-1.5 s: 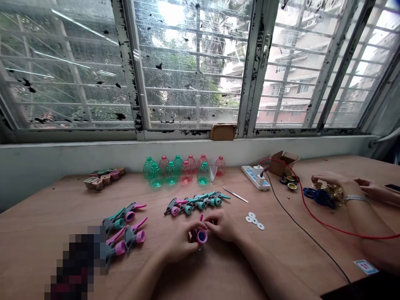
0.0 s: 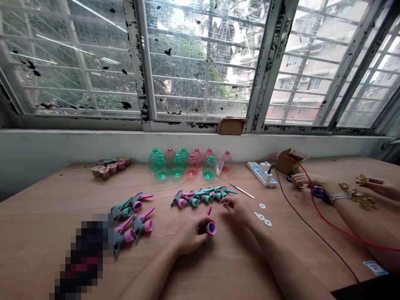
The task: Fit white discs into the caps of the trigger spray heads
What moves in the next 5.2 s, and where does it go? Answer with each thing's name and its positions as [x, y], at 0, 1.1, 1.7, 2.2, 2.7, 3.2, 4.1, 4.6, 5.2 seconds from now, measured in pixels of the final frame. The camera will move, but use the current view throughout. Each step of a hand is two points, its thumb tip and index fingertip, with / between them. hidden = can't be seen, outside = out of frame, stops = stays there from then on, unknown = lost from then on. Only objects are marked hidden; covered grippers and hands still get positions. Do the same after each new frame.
pink and grey trigger spray head: [209, 227] [208, 223] [207, 222] [208, 222] [208, 223] [209, 223] [209, 223] [208, 222] [203, 220]
white disc: hidden hidden [217, 211] hidden hidden hidden hidden hidden [206, 216]
left hand: [211, 235]/[216, 229] [211, 231]/[215, 223] [209, 229]/[215, 222] [209, 230]/[216, 223] [209, 230]/[215, 224] [209, 231]/[215, 225] [210, 231]/[215, 223] [210, 230]/[215, 223] [210, 226]/[212, 219]
right hand: [228, 203]/[223, 204] [217, 208]/[217, 205] [214, 213]/[215, 210] [214, 213]/[212, 213] [215, 211]/[212, 209] [215, 210]/[213, 210] [215, 210]/[214, 211] [216, 207]/[212, 206] [208, 219]/[205, 219]

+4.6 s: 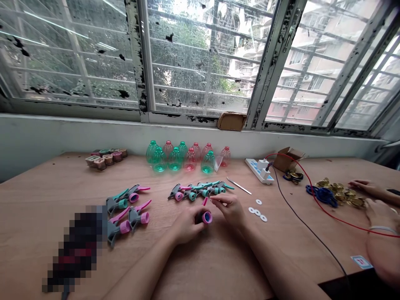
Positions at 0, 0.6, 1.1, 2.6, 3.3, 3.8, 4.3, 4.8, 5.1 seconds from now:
pink and grey trigger spray head: [204, 216] [199, 214] [199, 214] [200, 214] [201, 217] [202, 218] [202, 218] [180, 192] [172, 190]
left hand: [206, 224]/[211, 217] [206, 220]/[208, 213] [206, 220]/[210, 211] [206, 220]/[209, 213] [205, 222]/[214, 219] [205, 223]/[214, 219] [206, 223]/[216, 218] [181, 199]/[186, 188] [169, 195]/[175, 183]
right hand: [212, 201]/[209, 200] [205, 213]/[201, 213] [205, 214]/[201, 214] [206, 215]/[202, 214] [207, 217]/[205, 218] [206, 219]/[204, 220] [206, 218]/[206, 220] [210, 211]/[209, 215] [208, 212]/[208, 216]

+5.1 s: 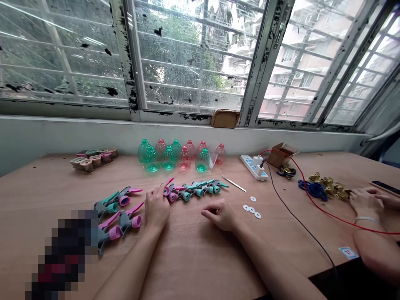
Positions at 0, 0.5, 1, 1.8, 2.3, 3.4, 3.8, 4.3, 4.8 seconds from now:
pink and grey trigger spray head: [123, 198] [123, 198] [123, 198] [136, 193] [143, 190] [185, 216] [204, 227] [204, 228] [195, 214]
white disc: [246, 208] [246, 208] [246, 208] [246, 208] [246, 208] [246, 208] [246, 208] [229, 211] [224, 214]
white disc: [252, 210] [252, 210] [252, 210] [252, 210] [252, 210] [252, 210] [252, 210] [231, 213] [225, 216]
white disc: [258, 215] [258, 215] [258, 215] [258, 215] [258, 215] [258, 215] [258, 214] [233, 215] [227, 218]
left hand: [163, 197]/[168, 184] [166, 197]/[167, 185] [168, 194]/[165, 183] [152, 196]/[146, 195] [147, 190]/[148, 188] unknown
right hand: [202, 213]/[203, 217] [201, 215]/[202, 219] [202, 215]/[203, 219] [201, 215]/[204, 221] [201, 215]/[206, 223] [239, 196]/[242, 199] [243, 202]/[250, 206] [226, 207]/[230, 210] [239, 198]/[239, 200]

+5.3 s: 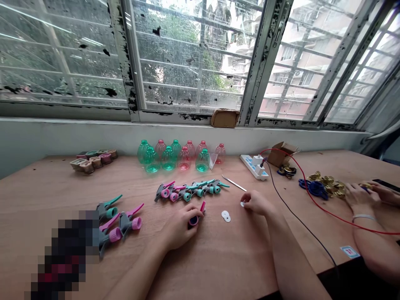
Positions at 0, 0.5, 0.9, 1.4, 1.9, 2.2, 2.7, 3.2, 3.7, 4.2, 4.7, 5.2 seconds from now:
pink and grey trigger spray head: [196, 217] [197, 219] [197, 222] [193, 215] [191, 214] [190, 215] [188, 214] [191, 214] stops
white disc: [242, 204] [231, 210] [222, 209] [207, 206] [192, 214] [192, 217] [190, 216] hidden hidden hidden hidden hidden
left hand: [196, 225]/[205, 219] [198, 228]/[206, 218] [203, 232]/[205, 222] [199, 223]/[200, 215] [196, 220]/[200, 212] [195, 221]/[200, 215] [191, 222]/[193, 222] [195, 218]/[196, 216] stops
right hand: [243, 205]/[241, 204] [234, 213]/[231, 210] [234, 215]/[232, 211] [207, 208]/[205, 206] [192, 212]/[189, 209] [192, 214]/[189, 213] [192, 219]/[188, 218] [196, 214]/[193, 213] [195, 214]/[193, 214] [194, 215]/[192, 216] [196, 215]/[194, 219] [196, 212]/[193, 216]

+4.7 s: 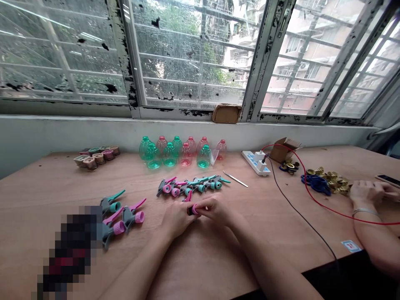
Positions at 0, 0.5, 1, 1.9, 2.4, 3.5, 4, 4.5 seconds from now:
pink and grey trigger spray head: [192, 208] [193, 209] [192, 207] [192, 203] [176, 191] [154, 186] [151, 189] [151, 189]
white disc: hidden hidden hidden [193, 204] [178, 192] hidden hidden hidden
left hand: [198, 214]/[197, 215] [198, 212]/[198, 213] [198, 211]/[199, 211] [194, 208]/[197, 208] [180, 191]/[182, 185] [154, 186]/[158, 177] [140, 213]/[145, 210] [133, 217]/[148, 217]
right hand: [197, 210]/[195, 213] [197, 207]/[194, 210] [197, 207]/[193, 209] [201, 200]/[202, 205] [199, 202]/[201, 207] [196, 207]/[201, 212] stops

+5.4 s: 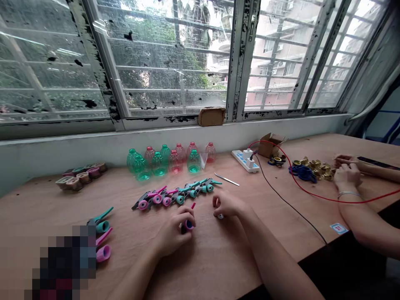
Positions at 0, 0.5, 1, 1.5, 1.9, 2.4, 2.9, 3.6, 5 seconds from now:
white disc: [219, 216] [210, 217] [209, 214] [205, 211] [197, 207] [194, 209] [191, 211] [192, 212] [191, 221]
left hand: [186, 234]/[194, 231] [193, 225]/[194, 223] [194, 230]/[196, 224] [195, 232]/[199, 224] [193, 230]/[199, 220] [193, 228]/[197, 220] [193, 227]/[197, 222] [192, 227]/[197, 222] [192, 228]/[199, 218]
right hand: [217, 215]/[215, 208] [205, 214]/[204, 211] [213, 221]/[210, 214] [208, 217]/[208, 216] [196, 205]/[198, 210] [194, 204]/[195, 210] [191, 210]/[194, 213] [192, 211]/[195, 214] [192, 221]/[190, 221]

